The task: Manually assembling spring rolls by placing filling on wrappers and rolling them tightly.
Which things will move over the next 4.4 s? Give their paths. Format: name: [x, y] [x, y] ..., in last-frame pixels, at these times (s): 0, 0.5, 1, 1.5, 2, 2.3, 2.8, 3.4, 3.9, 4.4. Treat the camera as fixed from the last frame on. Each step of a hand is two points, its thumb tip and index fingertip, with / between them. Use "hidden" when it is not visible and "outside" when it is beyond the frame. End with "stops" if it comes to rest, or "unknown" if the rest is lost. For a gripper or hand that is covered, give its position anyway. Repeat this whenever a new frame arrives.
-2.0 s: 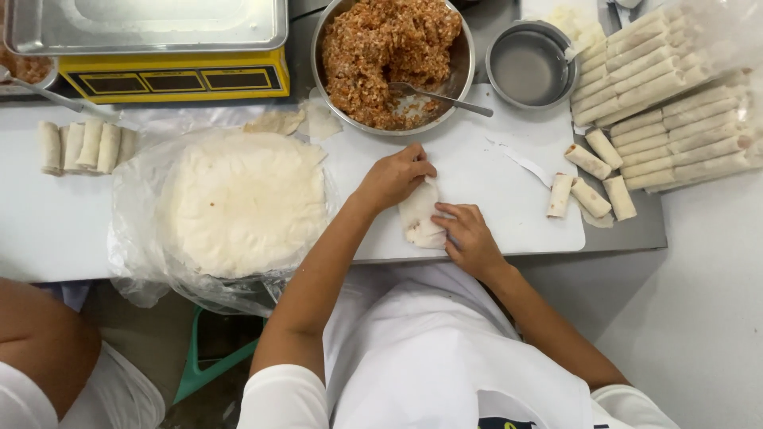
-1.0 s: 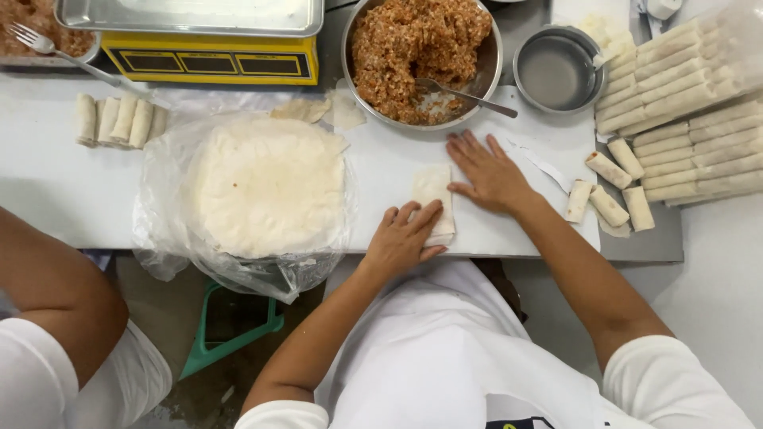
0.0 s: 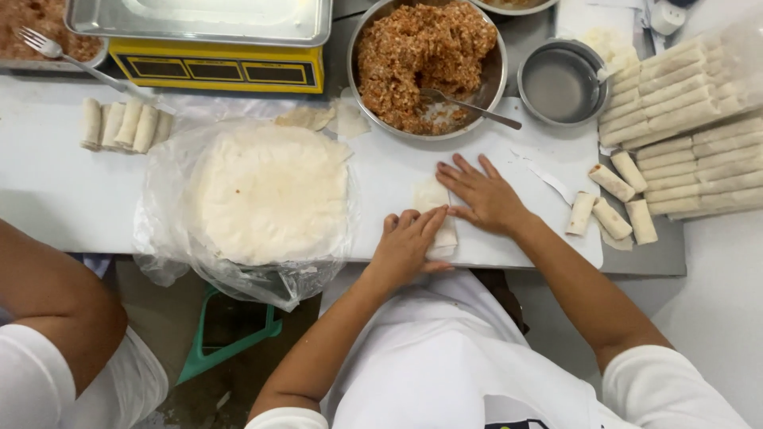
hand-rolled spring roll: [436, 219] [435, 223] [436, 226] [436, 228] [436, 222] [434, 216] [439, 219] [440, 208] [438, 199] [441, 222]
left hand: [448, 271]/[445, 209] [442, 273]/[446, 224] [437, 263]/[438, 228] [432, 240]/[431, 226] [436, 232]/[436, 218] [434, 221]/[432, 216] [434, 225]/[434, 217] [433, 215]/[435, 202] [430, 196]/[428, 192] [431, 215]/[427, 213]
right hand: [444, 212]/[436, 175] [438, 207]/[433, 164] [427, 195]/[419, 165] [445, 245]/[439, 228] [439, 233]/[439, 220] [441, 223]/[439, 217] [441, 228]/[439, 213] [445, 219]/[446, 202] [449, 203]/[446, 192] [452, 220]/[447, 210]

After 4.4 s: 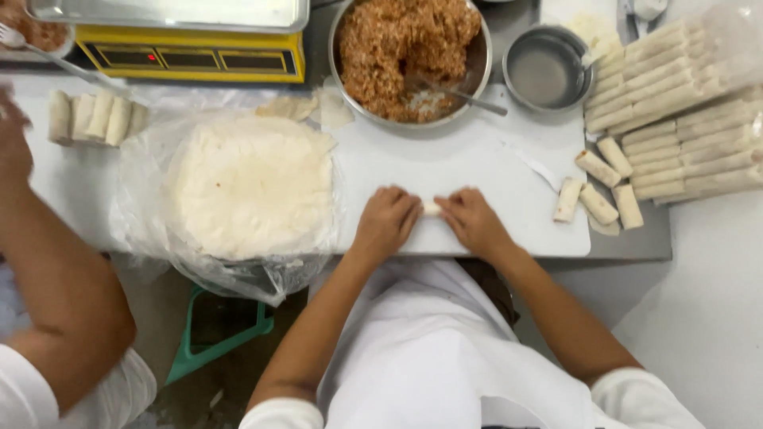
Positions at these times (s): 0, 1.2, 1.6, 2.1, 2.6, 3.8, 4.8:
hand-rolled spring roll: [430, 207] [551, 218] [592, 207] [590, 199] [585, 207] stops
narrow white paper label strip: [538, 168] [538, 168] [538, 168] [538, 168] [621, 135] stops
thin round spring roll wrapper: hidden hidden hidden hidden hidden [409, 199] [428, 246]
thin round spring roll wrapper: hidden hidden hidden hidden hidden [409, 199] [428, 246]
left hand: [419, 201]/[416, 199] [526, 219]/[521, 188] [563, 217]/[568, 193] [358, 181]/[351, 170] [256, 191]/[254, 192] [358, 226]/[361, 208] [397, 219]/[400, 202]
right hand: [441, 205]/[436, 195] [561, 228]/[546, 224] [587, 220]/[587, 223] [568, 192]/[577, 183] [637, 142]/[639, 132] [443, 186]/[459, 154] [413, 215]/[413, 195]

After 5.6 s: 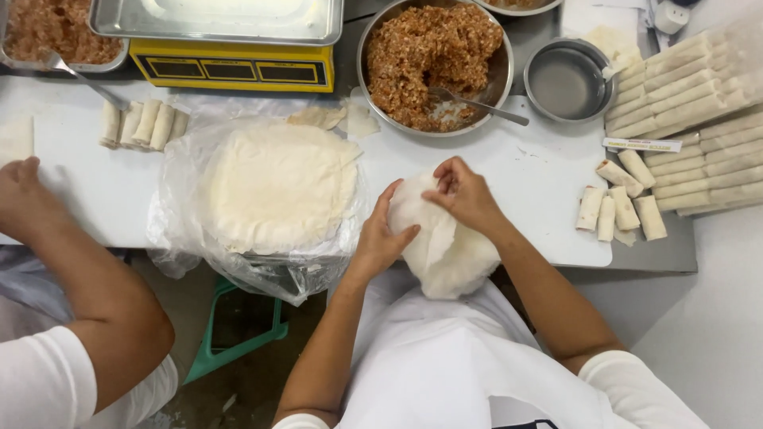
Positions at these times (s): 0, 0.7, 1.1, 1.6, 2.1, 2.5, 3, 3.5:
thin round spring roll wrapper: [441, 236] [436, 191] [436, 209] [445, 193] [452, 207] [430, 208] [332, 243] [476, 217]
thin round spring roll wrapper: [453, 243] [445, 197] [478, 196] [503, 200] [475, 208] [467, 219] [496, 179] [501, 196]
left hand: [421, 229]/[399, 183] [413, 199]/[403, 181] [416, 257]/[409, 236] [414, 192]/[417, 191] [447, 183]/[448, 176] [413, 192]/[405, 192] [310, 256]/[319, 244] [425, 208]/[450, 201]
right hand: [425, 196]/[439, 174] [467, 207]/[468, 200] [490, 177]/[490, 179] [519, 162]/[524, 169] [495, 215]/[494, 179] [460, 181]/[456, 176] [498, 143]/[501, 125] [523, 218]/[500, 200]

